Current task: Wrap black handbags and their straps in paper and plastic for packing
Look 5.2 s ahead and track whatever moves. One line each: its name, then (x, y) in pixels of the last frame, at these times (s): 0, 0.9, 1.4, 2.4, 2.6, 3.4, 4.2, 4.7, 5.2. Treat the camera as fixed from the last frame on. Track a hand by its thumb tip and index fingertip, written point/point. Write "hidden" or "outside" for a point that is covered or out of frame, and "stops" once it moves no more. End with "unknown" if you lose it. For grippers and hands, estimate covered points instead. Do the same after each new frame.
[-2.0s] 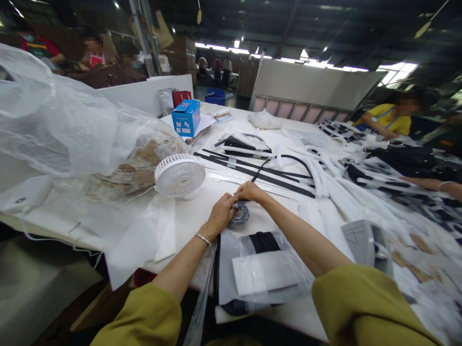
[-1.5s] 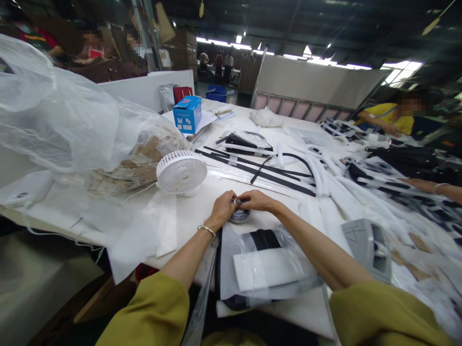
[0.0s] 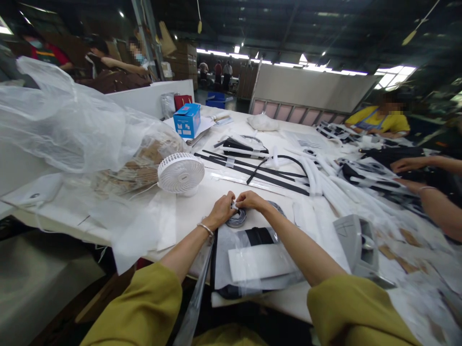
coiled strap wrapped in translucent paper: (237, 216) (238, 211) (235, 209) (228, 206) (229, 204) (239, 210) (241, 209) (254, 211) (259, 220)
left hand: (233, 209)/(235, 201) (235, 212)/(236, 206) (234, 210)/(234, 205) (235, 208)/(231, 202) (235, 208)/(231, 202) (234, 214)/(231, 209) (233, 211)/(229, 203) (244, 198)/(243, 188) unknown
right hand: (237, 206)/(238, 205) (239, 212)/(243, 208) (277, 205)/(275, 202) (394, 276)/(393, 279) (388, 293)/(389, 298) (233, 211)/(240, 206) (235, 211)/(232, 206) (249, 200)/(249, 201) (246, 164)/(245, 162)

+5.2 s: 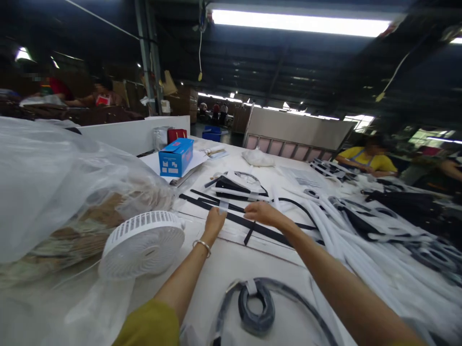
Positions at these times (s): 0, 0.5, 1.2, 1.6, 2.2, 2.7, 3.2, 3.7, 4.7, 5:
black handbag wrapped in white paper: (238, 188) (239, 188) (240, 189) (240, 189) (240, 189) (243, 196) stops
right hand: (245, 219)/(244, 214) (229, 185)/(228, 182) (233, 207)/(226, 188) (229, 201)/(227, 189) (232, 195)/(229, 191) (236, 206)/(230, 200) (227, 181)/(225, 173) (228, 181)/(226, 175) (225, 178)/(232, 170) (227, 188)/(226, 186)

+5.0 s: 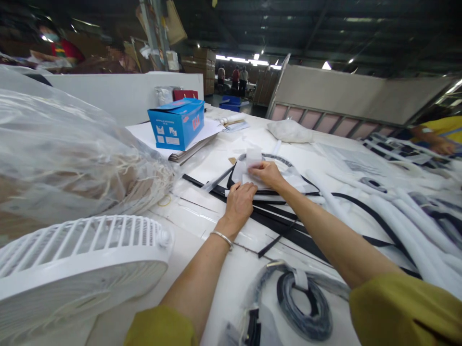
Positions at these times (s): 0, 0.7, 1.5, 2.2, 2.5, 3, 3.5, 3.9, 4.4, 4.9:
black handbag wrapped in white paper: (267, 183) (273, 188) (272, 187) (275, 188) stops
small white paper strip: (253, 160) (252, 185) (252, 189) (251, 187) (251, 191) (252, 195) (250, 187) (251, 187) (252, 182) (251, 182)
left hand: (249, 195)/(260, 190) (242, 192)/(253, 187) (242, 192)/(253, 190) (244, 192)/(253, 192) (249, 194)/(252, 193) (250, 192)/(253, 195) (252, 193)/(249, 195) (248, 183)/(245, 186) (253, 189)/(255, 187) (255, 199)/(258, 193)
right hand: (248, 170)/(248, 166) (252, 202)/(246, 195) (247, 211)/(244, 212) (255, 207)/(247, 209) (256, 213)/(251, 218) (258, 216)/(259, 224) (251, 183)/(252, 186) (251, 181)/(253, 185) (252, 186)/(254, 185) (252, 183)/(255, 182)

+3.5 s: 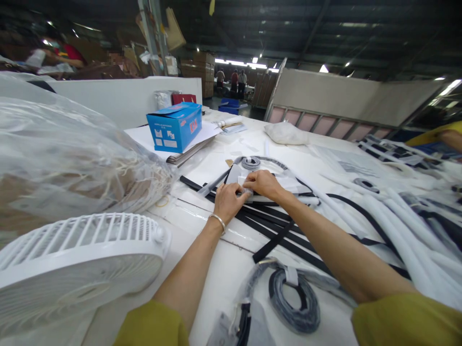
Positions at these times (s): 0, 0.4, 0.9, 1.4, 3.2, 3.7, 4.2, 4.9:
small white paper strip: (244, 187) (246, 188) (246, 183) (245, 183) hidden hidden (247, 181) (237, 180)
left hand: (246, 194)/(243, 196) (242, 184)/(240, 187) (247, 190)/(249, 188) (248, 199)/(252, 194) unknown

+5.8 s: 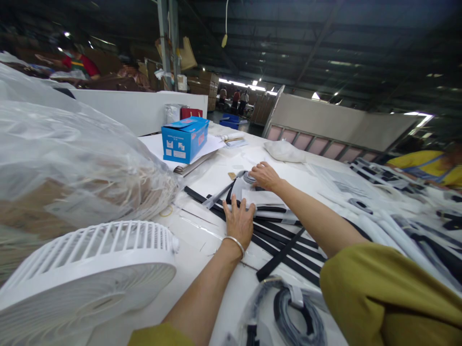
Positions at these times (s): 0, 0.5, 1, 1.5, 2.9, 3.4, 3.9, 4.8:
black handbag wrapped in white paper: (266, 199) (271, 203) (269, 203) (267, 202) (265, 202) (272, 211) (275, 213) (281, 216)
small white paper strip: (248, 196) hidden hidden hidden (248, 196) (254, 198) (255, 198) (258, 200)
right hand: (252, 184)/(252, 177) (233, 182)/(234, 173) (231, 182)/(237, 173) (248, 173)/(252, 169) (272, 184)/(276, 190) (282, 192)/(284, 196) (281, 193)/(284, 197) (288, 197)/(287, 200)

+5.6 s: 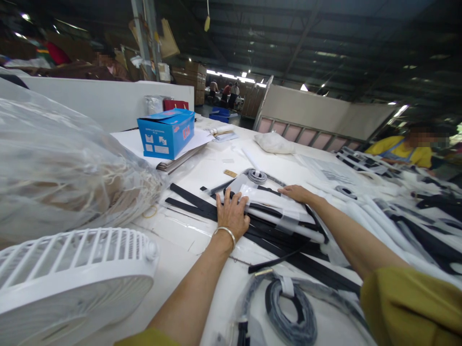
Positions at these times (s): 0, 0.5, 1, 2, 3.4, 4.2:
black handbag wrapped in white paper: (273, 210) (274, 211) (274, 211) (276, 213) (276, 214) (268, 199)
right hand: (278, 190)/(281, 195) (282, 191)/(280, 195) (282, 192)/(282, 197) (290, 198)/(290, 204) (312, 217)/(294, 205) unknown

